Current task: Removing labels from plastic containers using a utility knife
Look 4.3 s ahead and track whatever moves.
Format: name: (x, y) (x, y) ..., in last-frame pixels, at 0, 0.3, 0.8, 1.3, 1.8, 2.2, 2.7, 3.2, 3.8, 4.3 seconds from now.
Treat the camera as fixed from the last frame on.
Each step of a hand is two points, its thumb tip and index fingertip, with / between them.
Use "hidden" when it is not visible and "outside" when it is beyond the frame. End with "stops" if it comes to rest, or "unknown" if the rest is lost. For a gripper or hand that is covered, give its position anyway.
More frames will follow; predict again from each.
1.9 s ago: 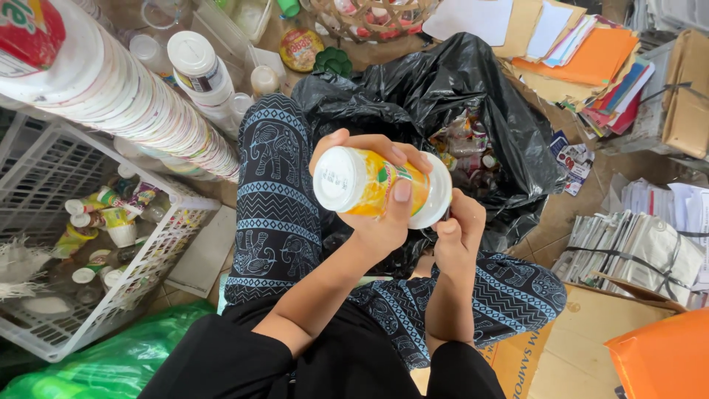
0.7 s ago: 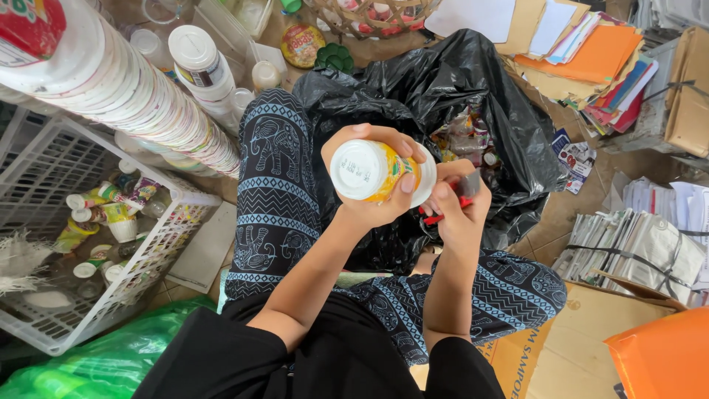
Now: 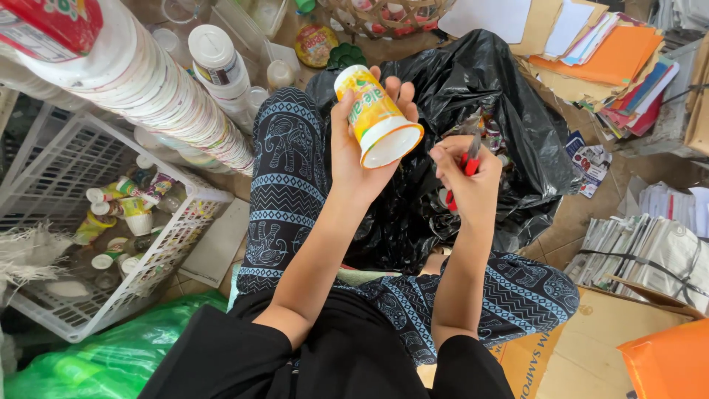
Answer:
yellow-labelled plastic drink cup: (374, 114) (380, 109) (394, 119) (430, 119) (487, 99) (456, 122) (442, 142) (434, 157) (430, 163) (414, 156)
red utility knife: (468, 168) (469, 161) (468, 164) (481, 213) (493, 218) (453, 206) (455, 227) (459, 230) (456, 236) (449, 219)
left hand: (350, 94)/(373, 71) (347, 87)/(380, 61) (363, 69)/(397, 53) (395, 83)/(444, 51) (405, 48)/(487, 46) (401, 39)/(466, 28) (391, 94)/(399, 72) (378, 123)/(379, 93) (368, 139)/(370, 106) (357, 122)/(357, 97)
right hand: (437, 153)/(443, 149) (437, 145)/(443, 146) (440, 148)/(443, 139) (499, 200)/(473, 197) (508, 199)/(489, 194) (453, 214)/(449, 199) (433, 230)/(439, 209) (436, 228)/(442, 208) (430, 235)/(437, 217) (427, 216)/(433, 198)

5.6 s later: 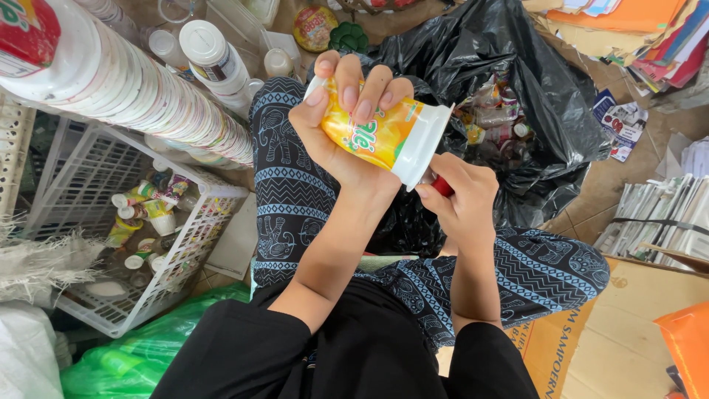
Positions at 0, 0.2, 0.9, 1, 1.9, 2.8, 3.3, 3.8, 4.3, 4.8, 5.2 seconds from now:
yellow-labelled plastic drink cup: (379, 127) (377, 125) (373, 135) (372, 133) (379, 125) (353, 131) (355, 136) (353, 144) (353, 145) (357, 150) (358, 142)
red utility knife: (439, 184) (438, 182) (443, 184) (444, 181) (441, 169) (455, 150) (435, 167) (461, 157) (428, 174) (479, 159) (432, 184)
left hand: (321, 93)/(321, 76) (322, 91)/(322, 76) (316, 106)/(313, 90) (318, 102)/(315, 86) (332, 83)/(328, 73) (308, 99)/(294, 91) (308, 106)/(296, 98) (304, 112)/(296, 101) (304, 114)/(291, 105) (309, 118)/(303, 105) (311, 108)/(309, 98)
right hand: (411, 181)/(420, 163) (413, 178)/(422, 165) (418, 183)/(427, 164) (421, 181)/(432, 164) (416, 169)/(429, 154) (434, 150)/(444, 134) (405, 153)/(410, 148) (444, 132)/(443, 127) (400, 157)/(403, 149) (462, 125)/(462, 122) (393, 177)/(392, 166)

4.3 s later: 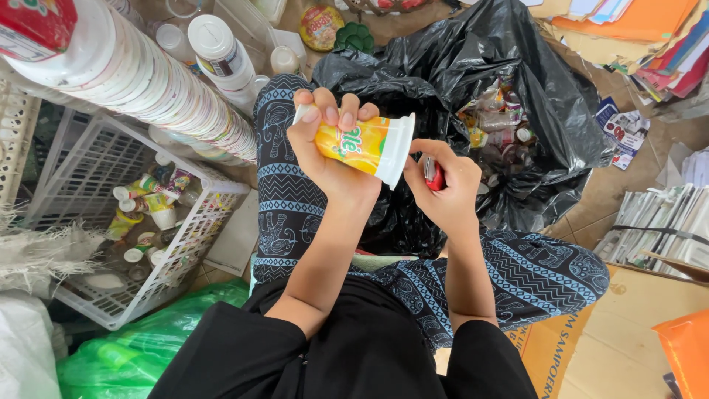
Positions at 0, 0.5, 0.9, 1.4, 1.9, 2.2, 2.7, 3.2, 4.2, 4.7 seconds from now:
yellow-labelled plastic drink cup: (360, 143) (364, 148) (365, 140) (350, 135) (352, 86) (372, 50) (406, 63) (311, 173) (265, 186) (269, 185)
red utility knife: (433, 174) (484, 161) (437, 184) (464, 140) (443, 121) (460, 145) (449, 152) (400, 198) (314, 164) (297, 168)
left hand: (313, 110)/(300, 101) (318, 114)/(312, 101) (320, 105)/(317, 95) (296, 99)/(299, 89) (311, 40)/(350, 47) (340, 13)/(381, 10) (352, 6)/(389, 12) (347, 173)/(320, 119) (279, 183)/(262, 171) (283, 190)/(269, 173)
right hand: (406, 156)/(410, 148) (468, 126)/(469, 123) (398, 176)/(398, 165) (442, 112)/(443, 115) (419, 117)/(428, 121) (478, 106)/(454, 102) (455, 133)/(474, 83) (387, 164)/(387, 120) (290, 139)/(278, 135) (269, 153)/(262, 146)

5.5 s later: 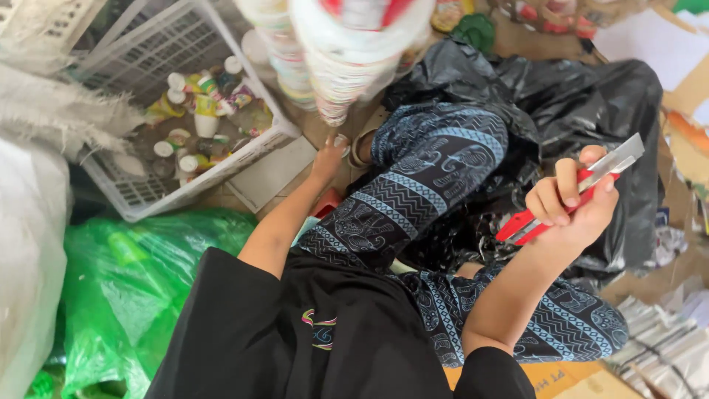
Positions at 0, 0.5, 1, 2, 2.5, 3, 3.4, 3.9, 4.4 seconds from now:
red utility knife: (567, 194) (667, 240) (535, 248) (670, 256) (640, 323) outside outside outside outside
white plastic tub with brown label: hidden hidden hidden (689, 218) outside outside outside outside (674, 240)
left hand: (342, 152)/(347, 140) (368, 159)/(368, 137) (570, 174)/(577, 179) (634, 226)/(663, 205) outside outside outside outside (705, 221)/outside
right hand: (609, 181)/(591, 155) outside/(697, 202) (545, 235)/(545, 240) outside outside outside outside outside (699, 276)/outside

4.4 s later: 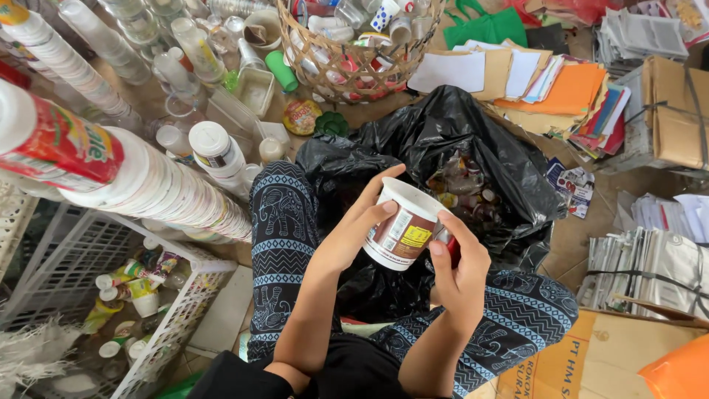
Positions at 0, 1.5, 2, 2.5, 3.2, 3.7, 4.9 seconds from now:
red utility knife: (449, 244) (453, 283) (463, 282) (465, 278) (463, 279) (448, 271) (446, 274)
white plastic tub with brown label: (403, 225) (422, 236) (428, 244) (425, 246) (418, 244) (410, 236) (406, 241)
left hand: (394, 206)/(404, 166) (438, 281)/(406, 200) (460, 289)/(406, 224) (455, 300)/(399, 228) (438, 300)/(395, 219) (430, 284)/(386, 211) (423, 293)/(384, 215)
right hand: (436, 240)/(439, 209) (438, 291)/(449, 254) (460, 291)/(498, 274) (465, 285)/(484, 275) (455, 282)/(472, 265) (444, 279)/(436, 280) (446, 278)/(447, 265)

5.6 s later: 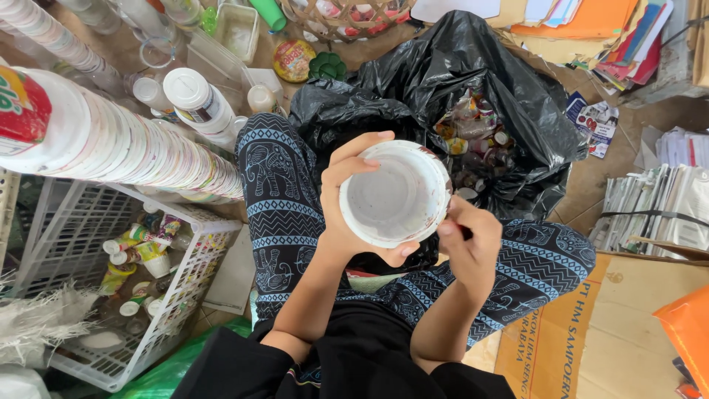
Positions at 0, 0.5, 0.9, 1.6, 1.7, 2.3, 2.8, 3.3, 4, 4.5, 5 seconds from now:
red utility knife: (462, 231) (445, 214) (462, 208) (455, 228) (453, 226) (446, 222) (433, 214) (426, 224) (442, 216) (445, 229) (459, 231)
white plastic tub with brown label: (394, 194) (383, 191) (401, 202) (409, 171) (408, 176) (415, 168) (363, 178) (360, 188) (362, 204) (375, 203) (392, 212)
left hand: (425, 247)/(372, 167) (348, 154)/(387, 137) (375, 149)/(414, 144) (369, 141)/(399, 141) (366, 138)/(395, 141) (433, 220)/(379, 109) (411, 205)/(332, 138) (380, 205)/(330, 151) (388, 219)/(366, 178) (395, 225)/(363, 168) (411, 248)/(410, 223)
right hand: (445, 221)/(443, 216) (435, 211)/(443, 195) (450, 201)/(452, 177) (462, 196)/(455, 166) (464, 195)/(454, 170) (473, 187)/(451, 169) (426, 214)/(430, 187) (422, 231)/(420, 205) (435, 222)/(421, 216) (439, 237)/(427, 223) (456, 237)/(442, 225)

